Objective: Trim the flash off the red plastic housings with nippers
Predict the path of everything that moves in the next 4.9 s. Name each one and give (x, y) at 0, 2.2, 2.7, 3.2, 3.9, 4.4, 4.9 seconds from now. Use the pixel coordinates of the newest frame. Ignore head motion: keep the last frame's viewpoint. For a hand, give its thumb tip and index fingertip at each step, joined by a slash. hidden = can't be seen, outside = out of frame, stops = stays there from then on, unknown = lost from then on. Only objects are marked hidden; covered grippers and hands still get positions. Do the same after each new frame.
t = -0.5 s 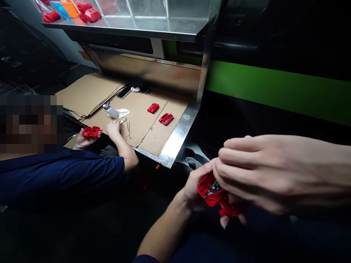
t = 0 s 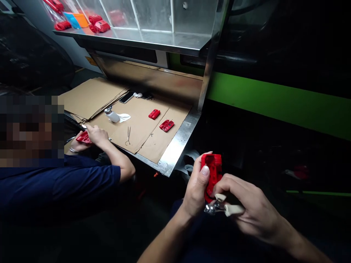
red plastic housing: (212, 175) (151, 131) (139, 130) stops
red plastic housing: (167, 126) (167, 126) (167, 126) (177, 133) (195, 177) (179, 178) (186, 179)
white-handled nippers: (220, 207) hidden hidden hidden (225, 159) (216, 173) (218, 174)
left hand: (207, 165)/(212, 156) (152, 127)/(150, 126) (163, 123)/(159, 121) (179, 138)/(171, 124) (197, 193)/(188, 152) (165, 165)/(180, 153) (174, 161)/(190, 153)

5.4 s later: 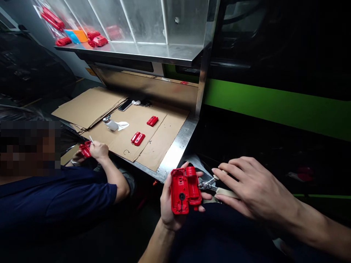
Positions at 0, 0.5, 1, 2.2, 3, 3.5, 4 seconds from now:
red plastic housing: (185, 190) (185, 190) (182, 186) (192, 187) (190, 178) (195, 182) (204, 203)
white-handled nippers: (214, 186) (211, 185) (224, 170) (197, 179) (194, 180) (209, 176) (214, 198)
left hand: (171, 173)/(188, 162) (171, 174)/(186, 163) (168, 171)/(184, 159) (176, 176)/(183, 163) (183, 178)/(180, 163) (183, 179)/(184, 163) (187, 177)/(199, 171)
right hand: (218, 191)/(215, 172) (215, 189)/(213, 171) (221, 178)/(217, 166) (197, 181)/(197, 170) (196, 180)/(199, 177) (199, 181)/(203, 172) (207, 196)/(210, 197)

